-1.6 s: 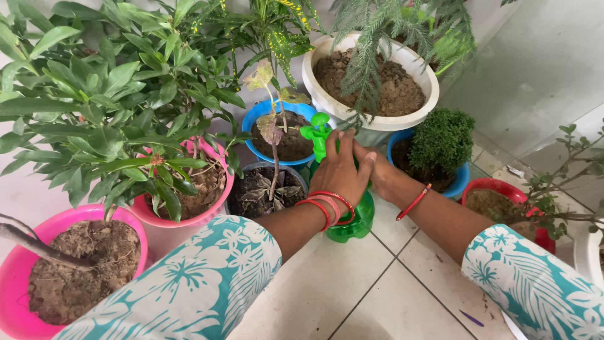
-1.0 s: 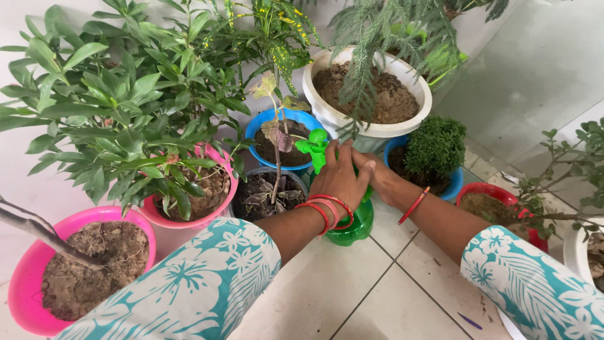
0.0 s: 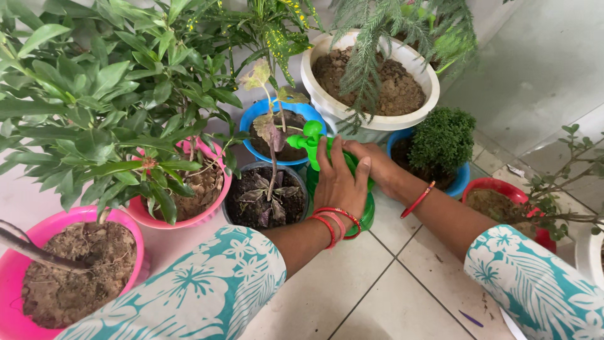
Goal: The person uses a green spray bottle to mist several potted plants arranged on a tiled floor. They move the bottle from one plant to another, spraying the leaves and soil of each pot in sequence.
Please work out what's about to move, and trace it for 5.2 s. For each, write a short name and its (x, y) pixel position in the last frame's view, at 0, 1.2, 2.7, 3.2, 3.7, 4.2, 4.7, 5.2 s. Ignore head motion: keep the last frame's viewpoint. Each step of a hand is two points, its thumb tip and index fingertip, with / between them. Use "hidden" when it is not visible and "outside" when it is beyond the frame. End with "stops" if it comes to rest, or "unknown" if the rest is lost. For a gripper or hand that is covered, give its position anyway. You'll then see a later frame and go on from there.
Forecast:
left hand: (367, 161)/(337, 136) (356, 140)/(333, 133) (351, 185)/(327, 139) (347, 174)/(325, 137) (348, 162)/(338, 135) (349, 174)/(335, 134) (350, 181)/(337, 137) (348, 183)/(333, 139)
right hand: (346, 144)/(334, 148) (347, 137)/(331, 146) (343, 151)/(329, 158) (338, 148)/(331, 163) (343, 149)/(335, 162) (342, 146)/(330, 159) stops

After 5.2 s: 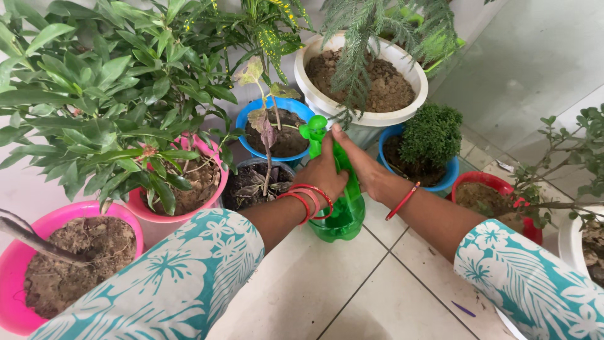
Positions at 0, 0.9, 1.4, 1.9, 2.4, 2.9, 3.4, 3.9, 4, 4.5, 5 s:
right hand: (340, 130)/(322, 151) (332, 139)/(322, 157) (333, 136)/(330, 155) (330, 138)/(322, 159) (332, 137)/(331, 159) (331, 139)/(322, 154) (332, 148)/(321, 155) (332, 153)/(319, 159) (331, 155)/(317, 162) (331, 139)/(322, 164) (334, 134)/(326, 157)

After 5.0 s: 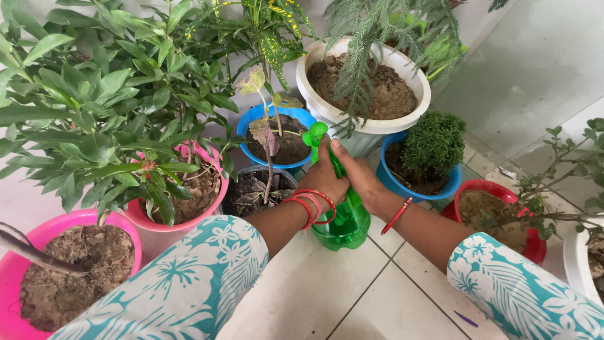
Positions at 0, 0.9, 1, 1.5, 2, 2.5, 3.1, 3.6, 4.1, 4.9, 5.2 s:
left hand: (345, 181)/(322, 136) (341, 186)/(321, 144) (341, 187)/(321, 146) (339, 181)/(322, 146) (337, 185)/(316, 145) (339, 183)/(315, 143) (338, 186)/(316, 146) (349, 195)/(315, 152) (348, 192)/(315, 149) (346, 190)/(317, 146) (346, 185)/(324, 141)
right hand: (337, 144)/(329, 166) (334, 161)/(322, 167) (334, 160)/(322, 172) (333, 151)/(331, 182) (327, 154)/(326, 179) (328, 156)/(320, 170) (331, 163)/(319, 176) (326, 153)/(324, 171) (325, 153)/(326, 175) (328, 154)/(326, 175) (336, 149)/(328, 163)

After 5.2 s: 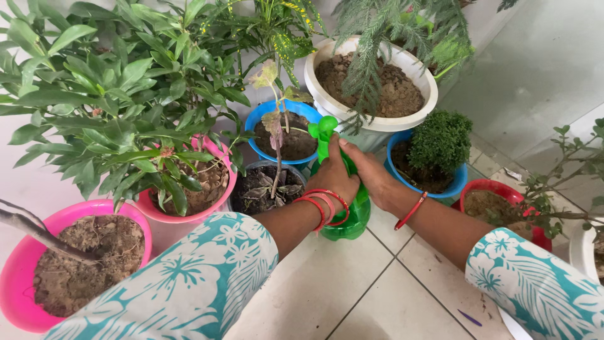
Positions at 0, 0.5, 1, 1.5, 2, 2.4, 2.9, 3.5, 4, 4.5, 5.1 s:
left hand: (354, 179)/(332, 135) (352, 172)/(332, 132) (351, 172)/(329, 130) (348, 174)/(333, 135) (347, 175)/(334, 137) (349, 178)/(336, 136) (349, 174)/(333, 132) (342, 172)/(334, 138) (343, 173)/(331, 133) (346, 177)/(329, 135) (349, 175)/(326, 129)
right hand: (345, 142)/(335, 157) (346, 141)/(335, 157) (342, 141)/(332, 159) (341, 151)/(327, 165) (341, 154)/(329, 175) (345, 150)/(332, 170) (342, 149)/(330, 174) (342, 154)/(330, 182) (343, 145)/(332, 165) (341, 149)/(340, 157) (342, 146)/(334, 156)

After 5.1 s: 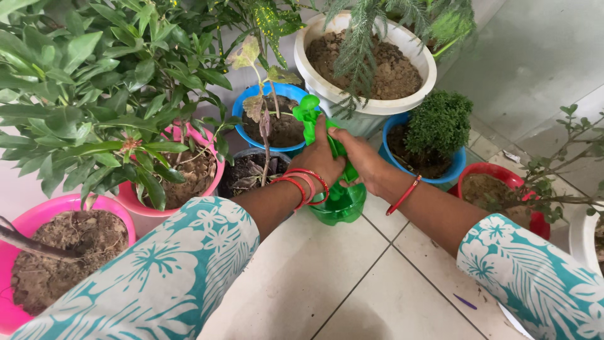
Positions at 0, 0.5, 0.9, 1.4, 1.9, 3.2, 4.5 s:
green spray bottle: (330, 169) (332, 172) (331, 176) (335, 178) (339, 175) (336, 178) (336, 186)
left hand: (340, 162)/(316, 115) (343, 169)/(322, 120) (336, 162)/(323, 124) (341, 136)/(325, 128) (352, 132)/(326, 120) (348, 134)/(323, 123) (352, 143)/(329, 130)
right hand: (333, 132)/(325, 143) (335, 139)/(321, 148) (333, 143)/(318, 153) (342, 137)/(331, 161) (346, 125)/(342, 154) (340, 127)/(332, 155) (341, 136)/(331, 159)

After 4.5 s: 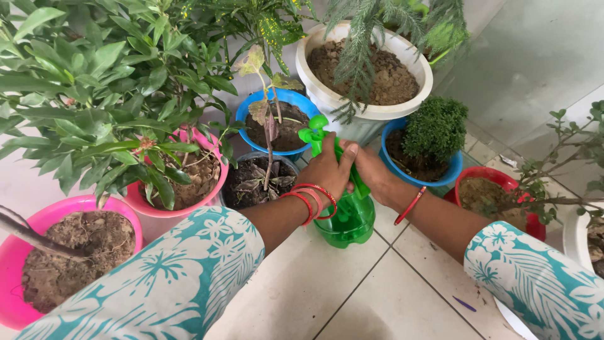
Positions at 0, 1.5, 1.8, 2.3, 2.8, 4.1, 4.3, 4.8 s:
right hand: (343, 140)/(333, 163) (344, 126)/(324, 143) (343, 129)/(326, 143) (340, 138)/(324, 154) (337, 140)/(324, 158) (337, 140)/(325, 156) (341, 136)/(326, 154) (336, 139)/(323, 161)

